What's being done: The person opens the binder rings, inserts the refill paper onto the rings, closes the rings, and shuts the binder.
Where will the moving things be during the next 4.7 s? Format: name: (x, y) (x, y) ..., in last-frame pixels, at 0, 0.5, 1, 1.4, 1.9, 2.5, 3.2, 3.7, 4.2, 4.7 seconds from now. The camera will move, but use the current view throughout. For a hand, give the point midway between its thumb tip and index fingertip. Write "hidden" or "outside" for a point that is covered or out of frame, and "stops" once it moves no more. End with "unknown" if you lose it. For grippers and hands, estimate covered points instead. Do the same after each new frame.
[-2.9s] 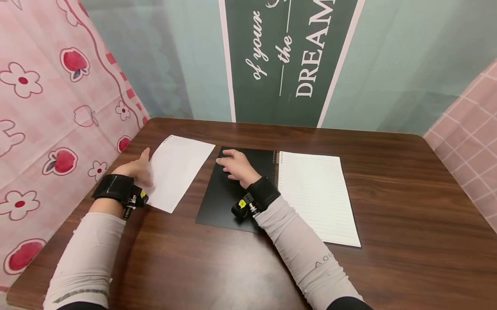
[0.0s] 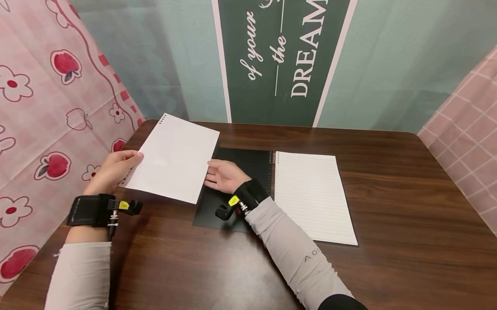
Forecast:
white hole-punched refill paper: (172, 159) (180, 162) (186, 165) (192, 164) (198, 165) (208, 165) (218, 166) (228, 166) (238, 169) (255, 169)
left hand: (146, 155) (154, 158) (159, 167) (163, 170) (169, 172) (178, 177) (189, 179) (198, 179) (207, 182) (222, 184)
right hand: (207, 162) (209, 164) (217, 163) (220, 162) (228, 161) (239, 161) (249, 161) (262, 160) (270, 163) (288, 164)

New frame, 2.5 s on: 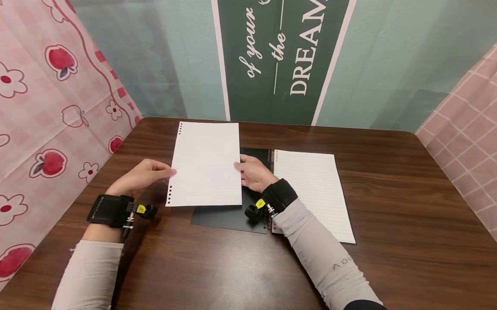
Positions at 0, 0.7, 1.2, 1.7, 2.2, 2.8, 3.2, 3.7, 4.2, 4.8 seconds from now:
white hole-punched refill paper: (207, 164) (217, 164) (226, 165) (237, 167) (254, 167) (271, 165) (283, 165) (296, 165) (305, 171) (311, 177)
left hand: (177, 176) (187, 177) (196, 178) (206, 180) (221, 182) (236, 182) (248, 184) (260, 186) (271, 191) (278, 195)
right hand: (237, 159) (248, 159) (260, 159) (269, 162) (287, 163) (306, 162) (319, 162) (332, 163) (341, 167) (346, 173)

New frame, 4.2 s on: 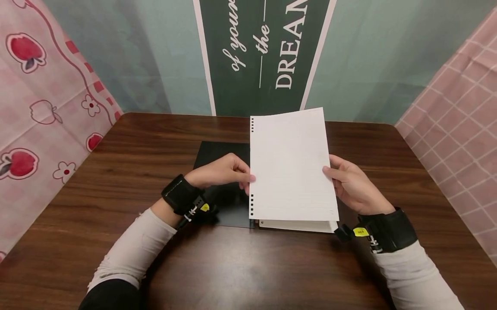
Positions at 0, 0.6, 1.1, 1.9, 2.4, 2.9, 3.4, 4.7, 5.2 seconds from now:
white hole-punched refill paper: (290, 165) (296, 171) (296, 177) (294, 183) stops
left hand: (256, 186) (264, 190) (264, 195) (265, 197) (267, 197) (267, 197) (263, 195) (271, 220) (273, 215)
right hand: (326, 161) (331, 167) (331, 172) (336, 168) (308, 176) (295, 201) stops

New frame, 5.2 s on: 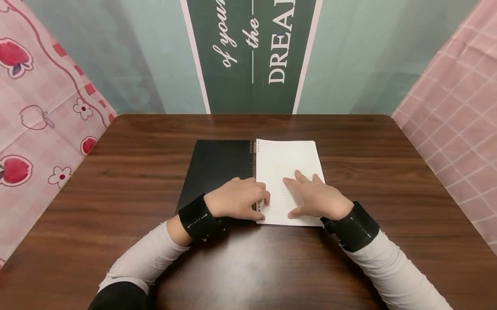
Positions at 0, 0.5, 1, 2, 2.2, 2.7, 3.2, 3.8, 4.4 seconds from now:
left hand: (269, 212) (261, 152) (266, 146) (267, 149) (267, 149) (263, 142) (253, 135) (256, 138) (256, 141)
right hand: (293, 198) (293, 198) (293, 199) (292, 199) (293, 199) (295, 194) (289, 155) (269, 139) (264, 141)

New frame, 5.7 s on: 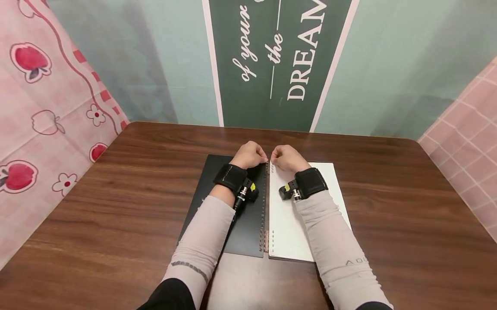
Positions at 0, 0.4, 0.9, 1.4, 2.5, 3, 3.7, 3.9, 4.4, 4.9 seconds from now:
left hand: (271, 160) (271, 161) (273, 161) (273, 160) (267, 171) (269, 171) (269, 172) (270, 172) (268, 166) (262, 169)
right hand: (279, 161) (281, 163) (281, 163) (281, 162) (285, 173) (282, 173) (281, 173) (282, 172) (290, 166) (293, 170)

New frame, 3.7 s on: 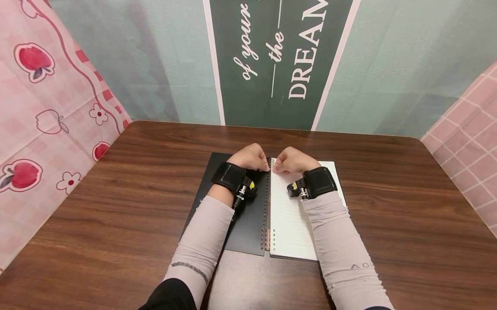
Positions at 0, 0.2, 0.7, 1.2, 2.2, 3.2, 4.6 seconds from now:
left hand: (270, 171) (270, 171) (269, 165) (263, 168) (248, 196) (257, 229) (266, 230)
right hand: (282, 172) (283, 171) (291, 165) (294, 169) (303, 196) (290, 232) (286, 230)

